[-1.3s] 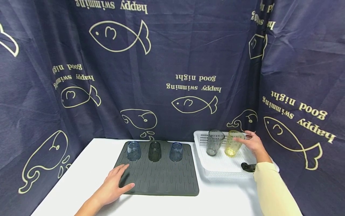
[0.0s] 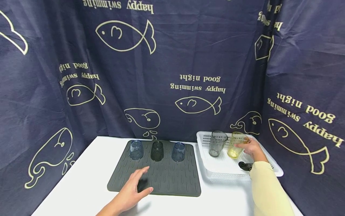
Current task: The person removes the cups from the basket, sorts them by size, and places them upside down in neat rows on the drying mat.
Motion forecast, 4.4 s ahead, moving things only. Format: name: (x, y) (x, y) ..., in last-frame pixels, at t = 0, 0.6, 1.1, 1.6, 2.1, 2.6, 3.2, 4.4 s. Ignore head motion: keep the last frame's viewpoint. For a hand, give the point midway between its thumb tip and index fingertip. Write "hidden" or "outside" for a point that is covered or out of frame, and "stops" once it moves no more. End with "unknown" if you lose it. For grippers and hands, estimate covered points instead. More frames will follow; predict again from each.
tall yellow translucent cup: (236, 145) (237, 147) (239, 144) (237, 142) (231, 144) (221, 149) (209, 158) (193, 171)
left hand: (151, 179) (154, 175) (155, 171) (160, 170) (166, 170) (168, 170) (171, 170) (176, 171)
right hand: (242, 142) (241, 143) (243, 140) (241, 137) (234, 138) (224, 145) (211, 153) (192, 168)

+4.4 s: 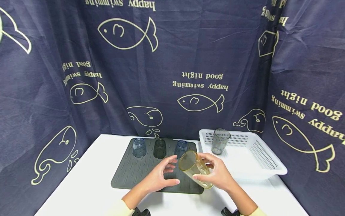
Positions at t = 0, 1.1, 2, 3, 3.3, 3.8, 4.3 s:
tall yellow translucent cup: (196, 169) (190, 173) (190, 171) (185, 170) (184, 170) (183, 171) (181, 170)
left hand: (178, 169) (184, 171) (179, 169) (169, 168) (168, 168) (168, 169) (165, 167)
right hand: (195, 166) (188, 175) (191, 169) (196, 169) (197, 171) (196, 172) (193, 172)

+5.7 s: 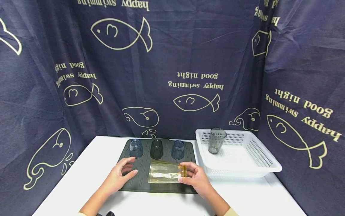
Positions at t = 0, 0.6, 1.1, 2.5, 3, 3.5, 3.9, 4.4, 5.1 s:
tall yellow translucent cup: (167, 172) (163, 170) (161, 167) (153, 161) (149, 161) (145, 160) (144, 159) stops
left hand: (136, 165) (124, 171) (119, 176) (119, 177) unknown
right hand: (180, 173) (177, 170) (173, 167) (162, 156) (157, 153) (149, 151) (146, 149) (143, 152) (140, 153)

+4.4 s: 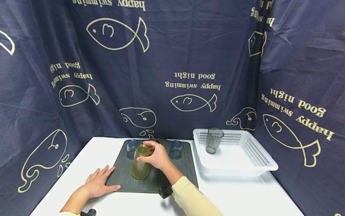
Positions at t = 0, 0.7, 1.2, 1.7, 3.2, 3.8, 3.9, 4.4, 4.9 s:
right hand: (140, 152) (137, 154) (136, 154) (136, 153) (136, 155) (137, 156) (137, 156) (139, 159) (149, 160)

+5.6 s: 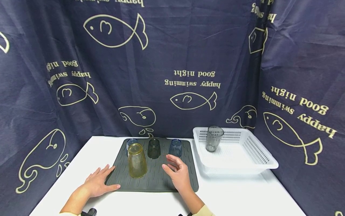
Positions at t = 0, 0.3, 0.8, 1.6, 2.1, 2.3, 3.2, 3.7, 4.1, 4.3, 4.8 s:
right hand: (165, 162) (169, 161) (183, 158) (208, 147) (220, 134) (221, 130) (222, 125) (220, 129) (218, 131) stops

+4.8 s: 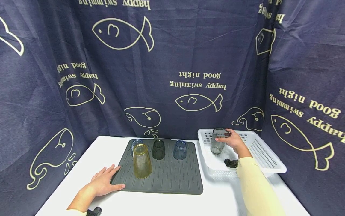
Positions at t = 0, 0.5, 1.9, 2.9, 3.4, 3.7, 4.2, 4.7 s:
tall gray translucent cup: (218, 140) (219, 140) (220, 144) (213, 147) (208, 150) (202, 154) (194, 162) (191, 165)
right hand: (223, 135) (223, 135) (223, 137) (214, 139) (208, 142) (199, 147) (189, 158) (184, 163)

